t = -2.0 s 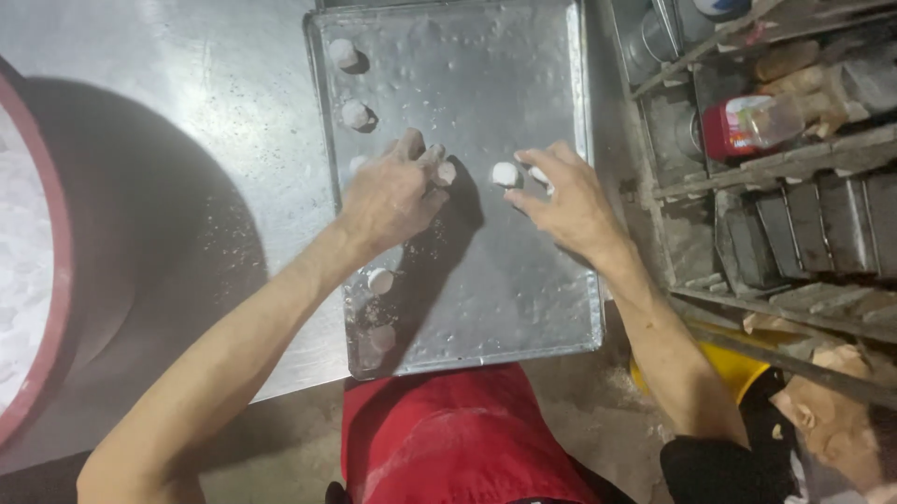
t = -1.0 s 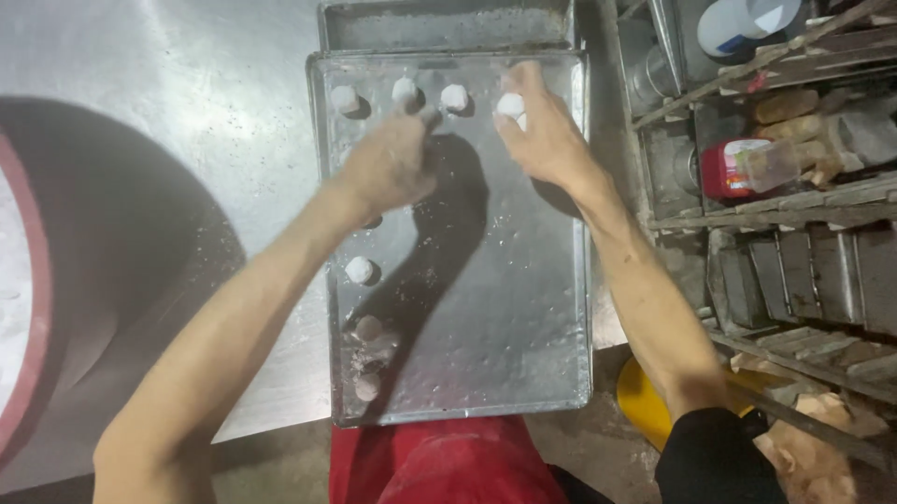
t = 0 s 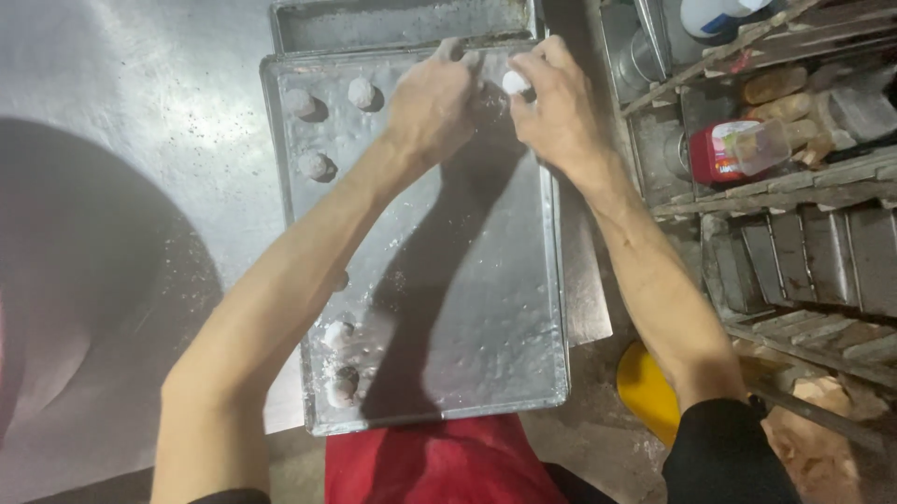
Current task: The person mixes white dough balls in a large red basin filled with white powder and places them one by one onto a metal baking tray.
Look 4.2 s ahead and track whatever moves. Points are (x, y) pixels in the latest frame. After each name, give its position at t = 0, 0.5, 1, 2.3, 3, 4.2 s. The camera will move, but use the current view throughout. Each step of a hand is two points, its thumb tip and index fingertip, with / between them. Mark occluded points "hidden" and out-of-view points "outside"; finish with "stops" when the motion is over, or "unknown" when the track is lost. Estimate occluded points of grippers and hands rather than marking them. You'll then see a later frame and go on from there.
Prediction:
white dough ball: (447, 134) (467, 79) (467, 79) (467, 79) hidden hidden
white dough ball: hidden (354, 183) (395, 199) (369, 142) (369, 142) hidden
white dough ball: hidden hidden (459, 170) (385, 203) (268, 221) (268, 221)
left hand: (477, 95)/(473, 65) (362, 195)/(363, 176) (404, 219)/(397, 169) outside outside outside
right hand: (513, 99)/(512, 66) (496, 166)/(474, 125) (458, 192)/(459, 128) (408, 201)/(403, 151) (154, 202)/(165, 152) (111, 190)/(96, 126)

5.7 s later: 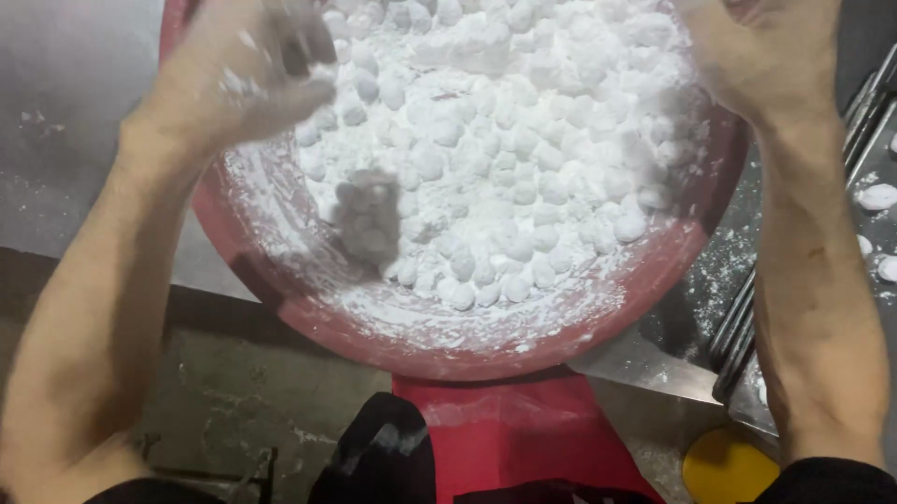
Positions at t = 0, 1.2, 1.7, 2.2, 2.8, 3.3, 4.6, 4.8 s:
left hand: (320, 95)/(325, 71) (402, 101)/(406, 80) (386, 123)/(390, 120) (427, 227)/(426, 214) (461, 252)/(451, 241) (434, 243)/(440, 229) (562, 138)/(573, 131) (571, 150)/(584, 139)
right hand: (664, 6)/outside (551, 59)/(538, 47) (540, 212)/(545, 202) (539, 226)/(560, 219) (555, 226)/(540, 198) (503, 285)/(505, 273) (538, 297)/(543, 273) (544, 295)/(547, 266)

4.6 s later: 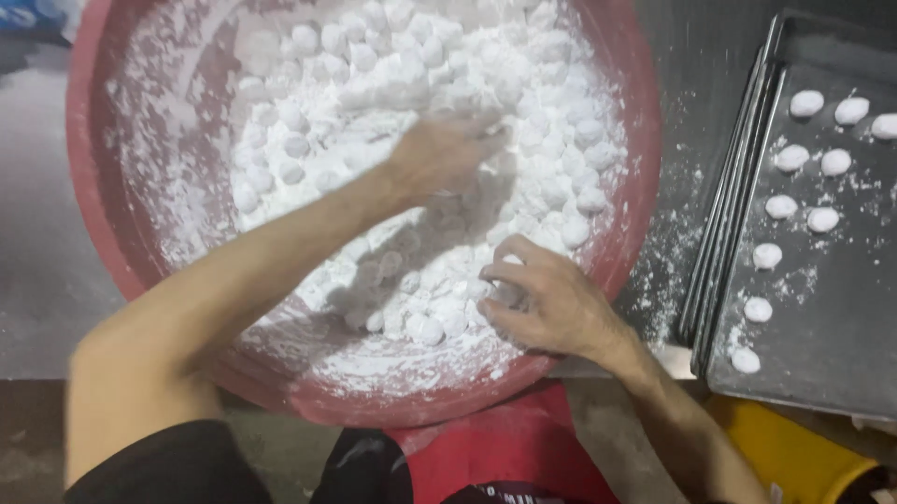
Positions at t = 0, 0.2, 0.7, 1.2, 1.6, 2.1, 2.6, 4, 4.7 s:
white dough ball: hidden hidden hidden hidden (495, 245) (519, 257) (569, 292) outside outside
white dough ball: hidden hidden hidden hidden hidden (630, 282) (658, 300) hidden hidden
left hand: (481, 144)/(490, 136) (494, 153)/(504, 141) (446, 139)/(453, 141) (428, 162)/(428, 140) (463, 193)/(466, 190) (445, 275)/(430, 274) (435, 256)/(434, 246) (774, 313)/(766, 280) (775, 194)/(765, 181)
right hand: (482, 308)/(484, 282) (487, 306)/(486, 276) (490, 310)/(488, 281) (489, 296)/(491, 265) (549, 282)/(548, 261) (596, 262)/(607, 238) (623, 282)/(634, 256) (841, 316)/(861, 286) (821, 220)/(841, 192)

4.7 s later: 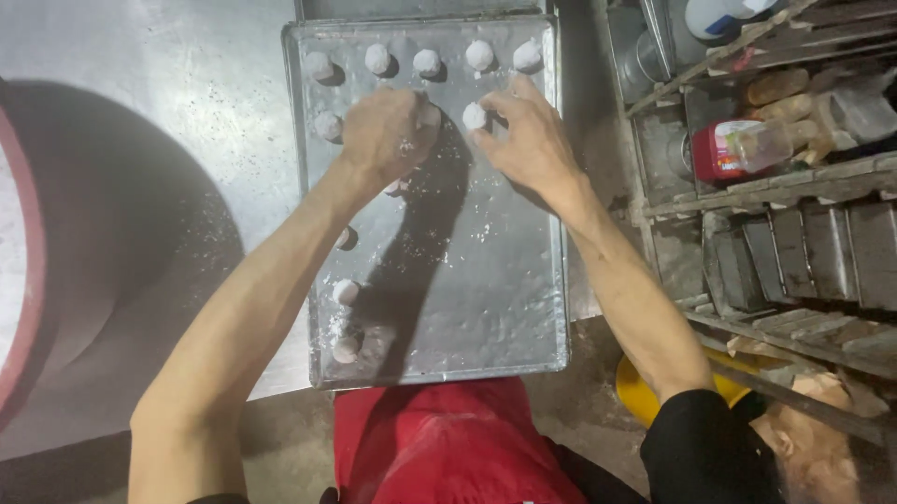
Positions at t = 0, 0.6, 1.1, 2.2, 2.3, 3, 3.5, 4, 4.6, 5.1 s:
large red basin: (20, 266) (20, 266) (20, 266) (20, 266) (20, 266) (20, 266) (20, 266) (20, 266) (20, 266) (25, 241)
white dough ball: (430, 118) (382, 101) (382, 101) (382, 101) (382, 101) (382, 101) (382, 101) (382, 101) (382, 101) hidden
white dough ball: (475, 118) (429, 106) (429, 106) (429, 106) (429, 106) (429, 106) (429, 106) (429, 106) hidden hidden
white dough ball: hidden (488, 132) hidden (478, 94) (478, 94) (478, 94) (478, 94) (478, 94) hidden hidden
white dough ball: hidden hidden hidden (391, 212) (390, 208) (471, 176) stops
white dough ball: hidden hidden hidden (425, 193) (425, 190) (312, 299) (349, 289) stops
white dough ball: hidden hidden hidden hidden hidden (324, 356) (354, 350) stops
left hand: (430, 124)/(420, 113) (431, 220)/(423, 202) (415, 260)/(409, 236) (393, 239)/(385, 204) (379, 233)/(370, 199) (367, 353)/(361, 302) (399, 166)/(399, 132) (407, 164)/(402, 121) outside outside
right hand: (478, 133)/(483, 100) (487, 147)/(488, 113) (454, 137)/(452, 97) (455, 189)/(438, 162) (452, 188)/(437, 161) (375, 289)/(345, 252) (495, 243)/(491, 208) (526, 229)/(527, 194) (293, 177)/(306, 121) (175, 112)/(163, 61)

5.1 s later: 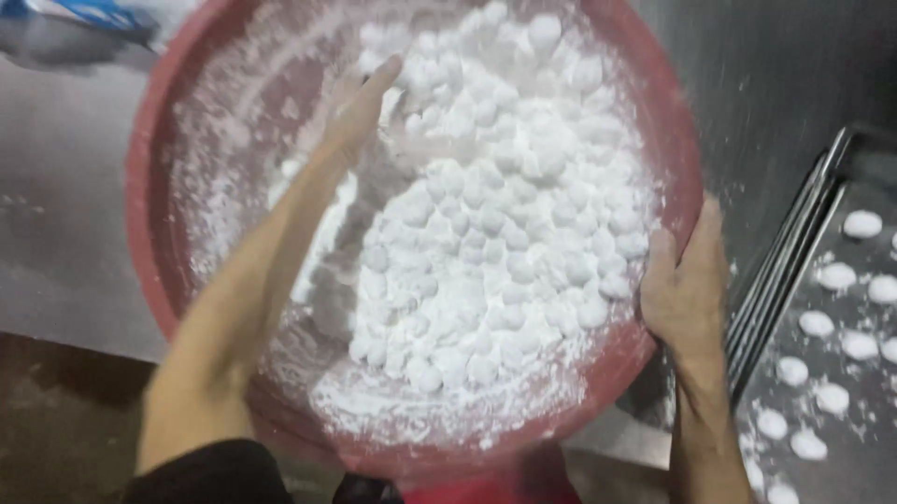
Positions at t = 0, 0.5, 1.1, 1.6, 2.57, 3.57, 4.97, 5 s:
large red basin: (413, 210) (392, 158) (395, 194) (412, 235) hidden (477, 270) stops
left hand: (390, 69)/(377, 68) (431, 11)/(442, 39) (521, 265)/(502, 240) (414, 130)/(385, 141) (357, 328)/(390, 316) (404, 184)/(398, 189) (330, 250)/(331, 244) (331, 253)/(328, 251)
right hand: (672, 226)/(697, 182) (667, 210)/(692, 166) (683, 125)/(710, 72) (723, 226)/(752, 194) unknown

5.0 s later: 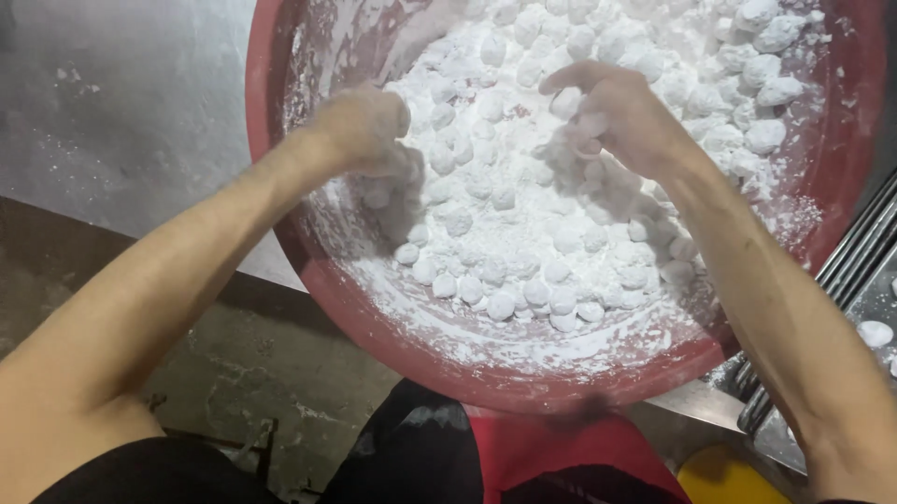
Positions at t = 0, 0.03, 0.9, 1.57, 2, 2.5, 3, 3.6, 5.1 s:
white dough ball: hidden hidden (418, 148) (588, 177) outside outside outside stops
white dough ball: (565, 102) (568, 99) (678, 166) (795, 237) outside outside outside outside outside
white dough ball: hidden hidden hidden (477, 151) (845, 290) hidden hidden hidden (865, 303)
white dough ball: hidden hidden hidden (857, 274) outside hidden hidden outside outside
left hand: (398, 150)/(397, 147) (397, 156)/(392, 157) (413, 150)/(415, 163) (519, 182)/(498, 153) (857, 334)/(863, 284) outside outside/(879, 284) (872, 347)/(883, 336) (813, 382)/(825, 357)
right hand: (572, 118)/(542, 93) (573, 114)/(543, 93) (458, 178)/(459, 150) (812, 262)/(781, 224) outside outside outside outside outside

